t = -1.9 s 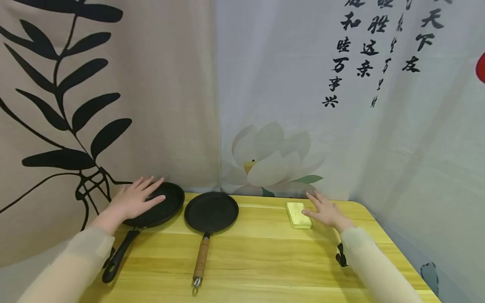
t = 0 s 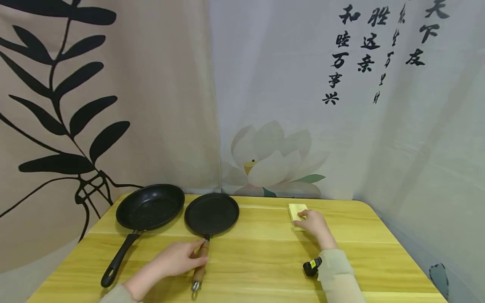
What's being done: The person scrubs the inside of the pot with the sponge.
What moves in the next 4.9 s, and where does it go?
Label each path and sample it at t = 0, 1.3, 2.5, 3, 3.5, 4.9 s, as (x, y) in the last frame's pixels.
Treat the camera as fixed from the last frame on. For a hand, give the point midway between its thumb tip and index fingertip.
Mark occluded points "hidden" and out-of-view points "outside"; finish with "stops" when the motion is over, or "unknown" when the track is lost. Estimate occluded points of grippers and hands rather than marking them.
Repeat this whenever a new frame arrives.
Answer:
small black pan with wooden handle: (211, 219) (221, 220) (243, 220) stops
yellow sponge: (299, 215) (299, 215) (299, 215) (298, 217) (302, 213) (271, 217)
left hand: (204, 248) (219, 256) (243, 256) stops
right hand: (291, 218) (292, 220) (291, 219) (291, 217) (296, 211) (269, 217)

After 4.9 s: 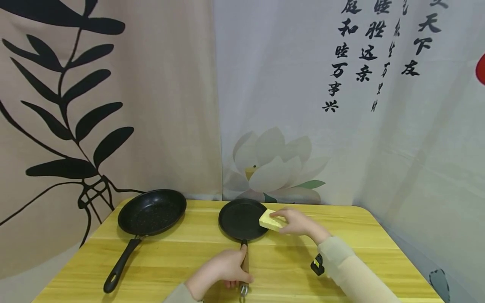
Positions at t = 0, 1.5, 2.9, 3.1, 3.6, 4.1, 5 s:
yellow sponge: (274, 221) (256, 227) (245, 228) (244, 228) (240, 227) (237, 226) (233, 222)
right hand: (271, 222) (255, 230) (243, 232) (241, 233) (236, 233) (232, 232) (227, 228)

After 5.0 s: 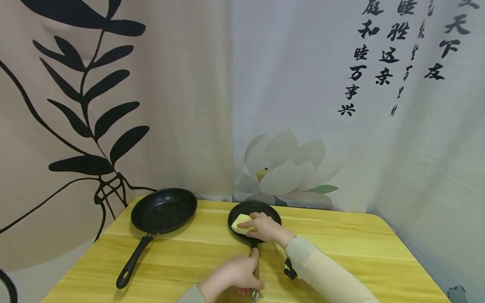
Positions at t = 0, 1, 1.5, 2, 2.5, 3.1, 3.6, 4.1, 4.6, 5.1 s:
yellow sponge: (243, 225) (242, 221) (241, 219) (241, 217) (242, 214) (243, 214) (249, 211) (256, 210) (263, 212) (269, 215)
right hand: (237, 230) (235, 225) (234, 224) (234, 220) (235, 218) (236, 218) (242, 215) (248, 211) (255, 213) (260, 214)

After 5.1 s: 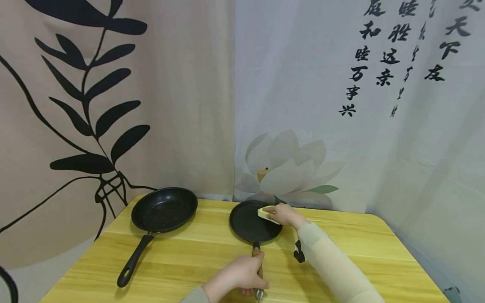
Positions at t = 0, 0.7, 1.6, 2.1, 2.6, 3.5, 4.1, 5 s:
yellow sponge: (269, 215) (272, 219) (273, 225) (273, 227) (272, 231) (271, 235) (265, 235) (258, 232)
right hand: (261, 213) (263, 216) (264, 224) (264, 226) (264, 230) (263, 237) (258, 238) (252, 235)

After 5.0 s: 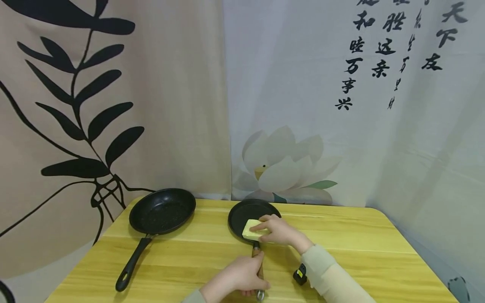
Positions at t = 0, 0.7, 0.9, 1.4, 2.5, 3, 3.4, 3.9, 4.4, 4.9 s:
yellow sponge: (256, 231) (251, 230) (251, 229) (248, 228) (244, 224) (241, 221) (241, 219) (240, 217) stops
right hand: (250, 234) (245, 235) (243, 235) (241, 234) (237, 229) (234, 225) (233, 224) (232, 221) stops

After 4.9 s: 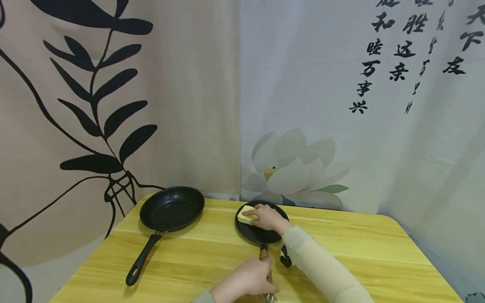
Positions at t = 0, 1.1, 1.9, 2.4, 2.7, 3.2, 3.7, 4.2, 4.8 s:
yellow sponge: (249, 215) (258, 212) (269, 214) (275, 218) (276, 220) (275, 220) (274, 220) (272, 220) (269, 221)
right hand: (242, 218) (250, 214) (260, 213) (265, 216) (265, 218) (266, 219) (264, 219) (262, 218) (260, 219)

